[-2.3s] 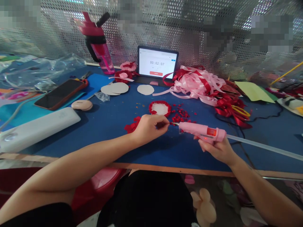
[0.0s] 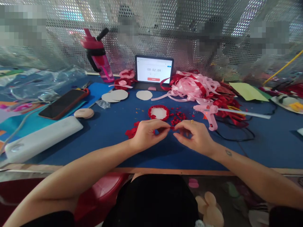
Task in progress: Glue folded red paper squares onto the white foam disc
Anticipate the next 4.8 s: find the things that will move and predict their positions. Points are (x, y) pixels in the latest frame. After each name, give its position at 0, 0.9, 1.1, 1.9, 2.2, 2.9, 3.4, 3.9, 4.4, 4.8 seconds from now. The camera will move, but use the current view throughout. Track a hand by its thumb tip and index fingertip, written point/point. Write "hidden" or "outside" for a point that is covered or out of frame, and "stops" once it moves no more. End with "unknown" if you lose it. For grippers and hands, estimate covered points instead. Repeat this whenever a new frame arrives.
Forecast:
small red paper square: (172, 128) (173, 130) (173, 131) (174, 134) stops
left hand: (169, 129)/(170, 128) (170, 131)/(173, 133) (170, 132)/(173, 134) (172, 135)/(173, 136) (172, 135)/(173, 137) (172, 139)/(170, 143) (172, 138)/(173, 140) (173, 136)/(175, 137) (172, 133)/(174, 130) (171, 135)/(175, 135)
right hand: (175, 134)/(175, 131) (176, 133)/(175, 133) (177, 134)/(176, 136) (178, 136)/(176, 136) (178, 136)/(176, 137) (177, 139)/(178, 143) (178, 138)/(178, 141) stops

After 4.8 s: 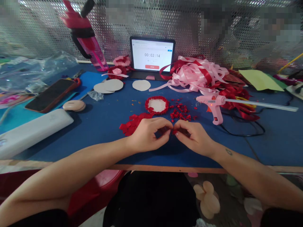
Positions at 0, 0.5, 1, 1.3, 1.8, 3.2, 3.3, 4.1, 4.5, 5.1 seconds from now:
small red paper square: hidden hidden hidden hidden hidden (144, 118) (144, 118) (150, 114) (161, 127) (165, 127)
left hand: (168, 132)/(173, 131) (170, 130)/(172, 129) (172, 129)/(172, 128) (174, 132)/(173, 132) (157, 119)/(164, 116) (143, 118)/(144, 118) (142, 119)/(143, 119) (152, 114)/(150, 112) (162, 127)/(164, 121) (166, 130)/(165, 123)
right hand: (176, 134)/(176, 135) (176, 133)/(183, 138) (177, 130)/(176, 122) (176, 131)/(178, 130) (196, 106)/(193, 102) (182, 125)/(175, 124) (182, 123)/(176, 122) (179, 133)/(177, 122) (180, 131)/(179, 127) (183, 122)/(180, 124)

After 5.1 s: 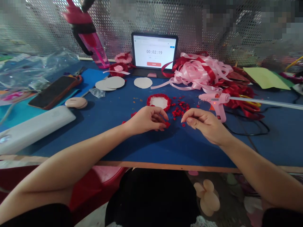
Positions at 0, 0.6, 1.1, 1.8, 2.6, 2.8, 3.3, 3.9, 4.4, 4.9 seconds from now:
pink hot glue gun: (217, 101) (217, 101) (217, 101) (217, 101) (217, 101) (217, 101) (217, 101) (226, 101) (214, 132) (211, 133)
small red paper square: (167, 125) (169, 124) (174, 130) (179, 132) stops
left hand: (168, 128)/(167, 121) (170, 127)/(169, 121) (174, 134)/(172, 128) (174, 144)/(174, 140) (173, 147)/(175, 143) stops
right hand: (186, 119)/(182, 122) (179, 128)/(178, 122) (179, 129)/(178, 128) (183, 130)/(185, 131) (221, 171)/(213, 156) unknown

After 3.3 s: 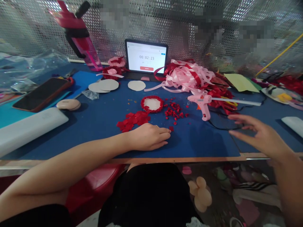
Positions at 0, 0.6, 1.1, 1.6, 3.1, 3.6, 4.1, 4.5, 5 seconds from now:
pink hot glue gun: (202, 102) (208, 101) (199, 126) (196, 127) (190, 126) (197, 118) (205, 110) (226, 101) (210, 105)
right hand: (229, 133)/(228, 117) (203, 108)/(209, 114) (198, 137)/(200, 141) (195, 137)/(203, 146) (195, 138)/(188, 133) unknown

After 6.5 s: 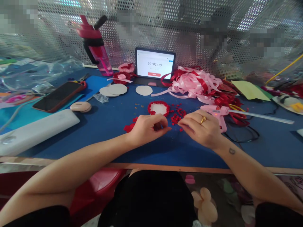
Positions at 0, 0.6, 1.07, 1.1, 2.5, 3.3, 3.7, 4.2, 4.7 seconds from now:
small red paper square: (169, 129) (174, 131) (174, 130) (174, 130) (176, 133) stops
left hand: (170, 128)/(165, 127) (171, 133)/(172, 131) (171, 133)/(172, 132) (171, 132)/(172, 132) (173, 134)/(174, 135) (172, 134)/(175, 133) (170, 134)/(175, 134) stops
right hand: (182, 124)/(181, 123) (183, 133)/(180, 133) (183, 134)/(179, 134) (183, 134)/(178, 134) (179, 133)/(179, 134) (179, 135)/(177, 136) (178, 136)/(177, 135) (178, 136)/(176, 136) (177, 137)/(173, 138)

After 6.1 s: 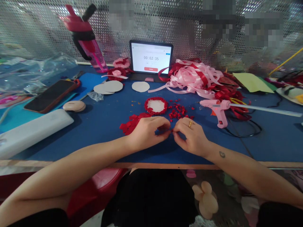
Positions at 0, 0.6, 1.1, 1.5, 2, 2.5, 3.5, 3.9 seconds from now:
left hand: (168, 131)/(169, 129) (167, 133)/(166, 137) (168, 134)/(164, 138) (170, 139)/(164, 144) (169, 141)/(164, 146) (169, 140)/(164, 146) (169, 135)/(171, 137) (170, 134)/(173, 136)
right hand: (177, 132)/(175, 136) (175, 133)/(175, 138) (174, 134)/(173, 137) (174, 139)/(175, 144) (173, 140)/(176, 146) (174, 139)/(177, 145) (177, 135)/(177, 140) (178, 133)/(176, 136)

